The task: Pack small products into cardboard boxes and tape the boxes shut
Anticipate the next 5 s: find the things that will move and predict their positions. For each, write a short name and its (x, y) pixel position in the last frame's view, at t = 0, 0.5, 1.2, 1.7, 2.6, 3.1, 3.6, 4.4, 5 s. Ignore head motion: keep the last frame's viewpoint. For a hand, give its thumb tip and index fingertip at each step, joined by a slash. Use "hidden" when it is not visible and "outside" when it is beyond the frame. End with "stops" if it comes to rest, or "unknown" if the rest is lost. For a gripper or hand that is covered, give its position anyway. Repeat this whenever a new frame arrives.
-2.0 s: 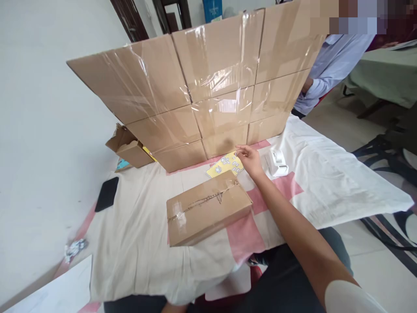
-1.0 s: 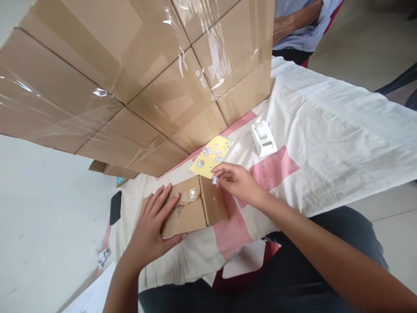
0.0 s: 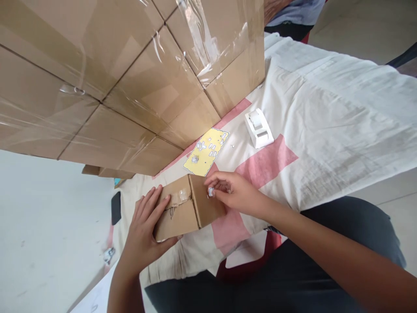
right hand: (214, 193)/(204, 188) (214, 197)/(200, 188) (212, 192)/(203, 173) (212, 194)/(200, 178) (211, 200)/(195, 185) (210, 201)/(195, 182) (209, 198)/(195, 178) (209, 199)/(201, 189) (208, 199)/(202, 188)

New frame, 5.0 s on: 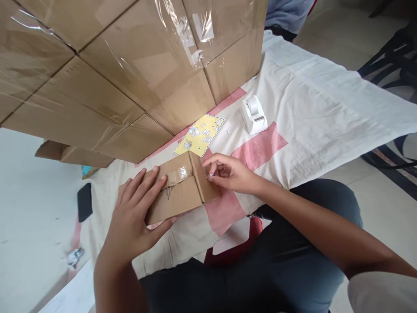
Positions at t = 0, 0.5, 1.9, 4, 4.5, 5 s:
taped brown cardboard box: (180, 187) hidden (172, 200) (298, 49) stops
small white sticker: (210, 176) (211, 172) (224, 186) hidden hidden hidden
light blue snack packet: (87, 170) (87, 170) (87, 170) (87, 170) (87, 170) (72, 168)
right hand: (208, 179)/(202, 168) (209, 178)/(202, 170) (212, 193)/(213, 177) unknown

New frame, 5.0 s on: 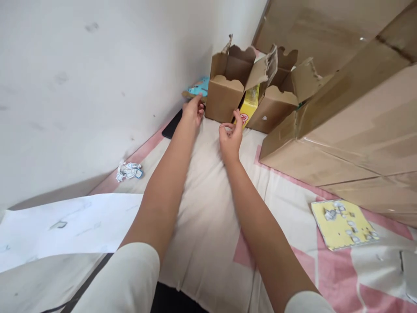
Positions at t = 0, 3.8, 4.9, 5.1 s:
brown cardboard box with ragged flaps: (229, 85) (361, 310) (336, 273) (328, 267)
right hand: (220, 125)/(235, 106) outside outside outside

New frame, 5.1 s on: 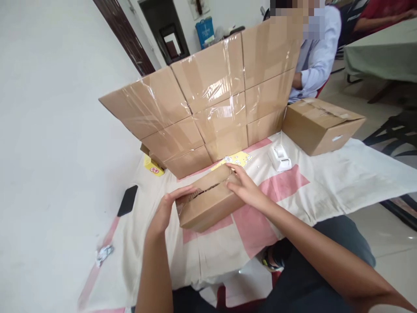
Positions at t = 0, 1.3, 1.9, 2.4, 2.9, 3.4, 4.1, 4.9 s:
brown cardboard box with ragged flaps: (208, 199) hidden (218, 187) stops
right hand: (226, 183)/(224, 165) (280, 156)/(287, 161) (278, 154)/(284, 159) (277, 158)/(283, 162) (283, 163)/(290, 163) (280, 161)/(293, 164) (282, 165)/(294, 166) (279, 165)/(291, 171)

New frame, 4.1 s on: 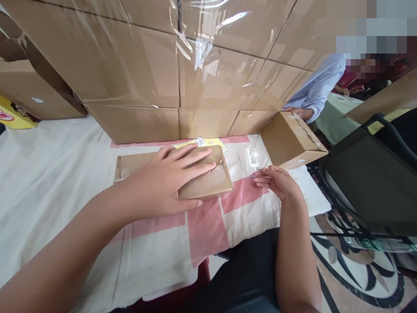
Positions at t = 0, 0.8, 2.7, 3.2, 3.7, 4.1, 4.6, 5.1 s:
brown cardboard box with ragged flaps: (177, 176) (181, 178) (177, 187) stops
strip of clear tape: hidden hidden hidden hidden hidden (150, 269) (148, 263) (158, 233)
right hand: (258, 169)/(269, 175) (258, 170)/(263, 178) (258, 174)/(258, 177) (261, 178)/(257, 181) (218, 273)/(230, 289) outside outside (173, 232)/(174, 239)

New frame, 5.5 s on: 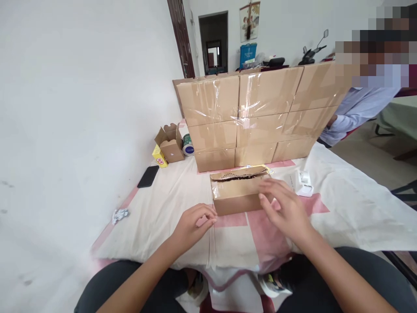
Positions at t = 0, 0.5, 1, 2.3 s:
brown cardboard box with ragged flaps: (240, 190) (239, 190) (236, 190) (214, 209)
strip of clear tape: (217, 217) (215, 183) (211, 180) (189, 203)
left hand: (213, 216)/(212, 222) (219, 184)/(216, 185) (218, 186)/(215, 174) (202, 180)/(201, 179)
right hand: (260, 195)/(255, 192) (248, 187)/(244, 175) (248, 186)/(244, 176) (276, 177)/(266, 175)

